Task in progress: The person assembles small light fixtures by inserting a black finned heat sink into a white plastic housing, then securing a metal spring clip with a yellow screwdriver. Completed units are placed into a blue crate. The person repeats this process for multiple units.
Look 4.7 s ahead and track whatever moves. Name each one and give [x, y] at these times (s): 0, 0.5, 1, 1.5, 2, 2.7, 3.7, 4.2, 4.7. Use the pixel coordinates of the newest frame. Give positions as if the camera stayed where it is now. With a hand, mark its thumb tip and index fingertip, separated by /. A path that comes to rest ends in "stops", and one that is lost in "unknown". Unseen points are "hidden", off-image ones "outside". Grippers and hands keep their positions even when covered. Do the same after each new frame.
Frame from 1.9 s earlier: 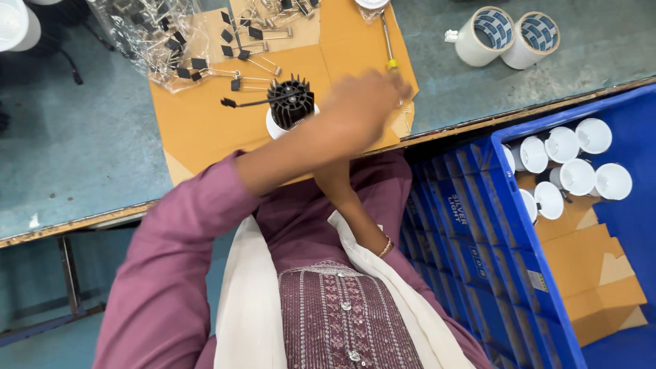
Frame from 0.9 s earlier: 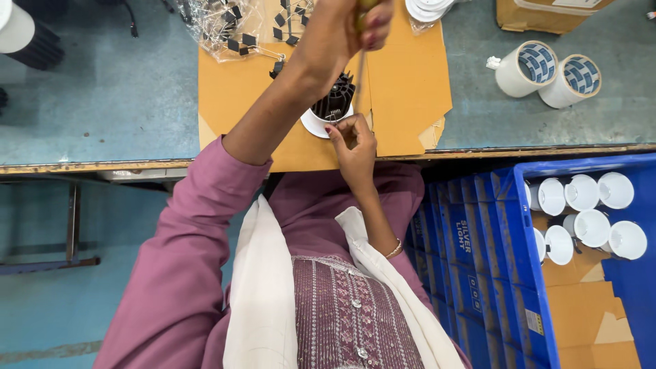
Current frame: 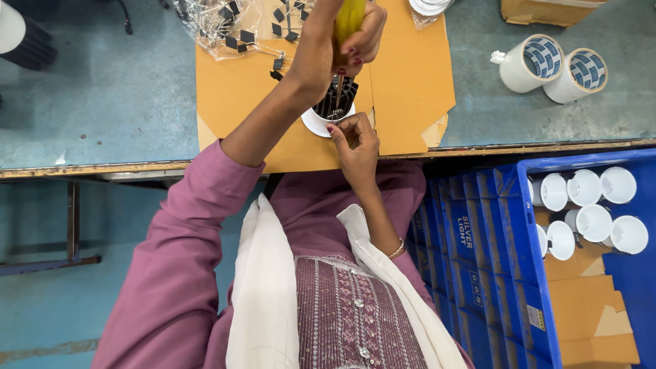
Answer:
yellow-handled screwdriver: [344, 49] [358, 59] [371, 44] [370, 52] [372, 53] [253, 101] [237, 93] stops
metal spring clip with black tip: [307, 48] [307, 48] [307, 48] [307, 48] [307, 48] [307, 48] [403, 131] [370, 142] [362, 160]
left hand: outside/[338, 47] [389, 38]/[365, 66] [415, 11]/[380, 45] [397, 0]/[368, 42] [397, 3]/[372, 40] [293, 112]/[276, 100] [373, 150]/[368, 125] [371, 152]/[366, 144] [352, 151]/[348, 153]
right hand: [330, 125]/[341, 132] [339, 121]/[344, 131] [349, 118]/[344, 131] [352, 115]/[348, 130] [328, 123]/[353, 118] [354, 117]/[331, 77] [406, 136]/[407, 109] [380, 151]/[383, 143] [366, 161]/[371, 157]

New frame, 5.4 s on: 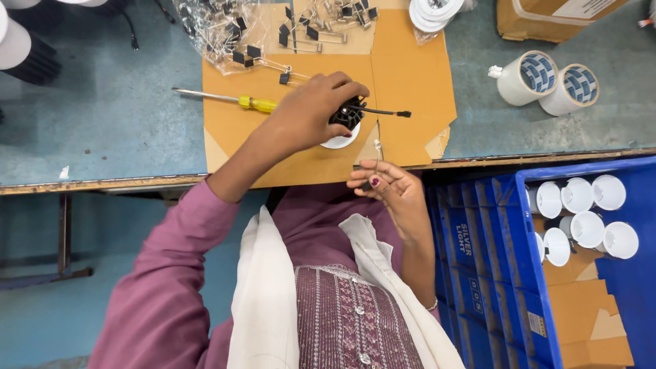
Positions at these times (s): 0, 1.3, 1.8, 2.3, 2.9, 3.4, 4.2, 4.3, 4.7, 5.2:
light fixture with black finned heat sink and white housing: [340, 118] [347, 125] [349, 126] [353, 128] [352, 126] [355, 124] [356, 124] [358, 125] [362, 127] [349, 130]
metal spring clip with black tip: [374, 167] [348, 150] [348, 149] [355, 151] [365, 141] [367, 129] [365, 125] [365, 126] [372, 130] [361, 146]
left hand: [351, 134]/[366, 82] [335, 146]/[342, 115] [345, 128]/[346, 113] [345, 134]/[348, 119] [352, 131]/[355, 117] [356, 127]/[357, 115] [355, 127]/[356, 117] [355, 128]/[358, 117] [356, 133]/[359, 112] [295, 104]/[300, 59]
right hand: [374, 177]/[363, 165] [352, 158]/[339, 160] [350, 158]/[339, 160] [359, 160]/[350, 158] [366, 144]/[362, 110] [374, 133]/[362, 108] [375, 125]/[363, 113] [376, 125]/[366, 114] [375, 132]/[366, 112] [359, 150]/[361, 153]

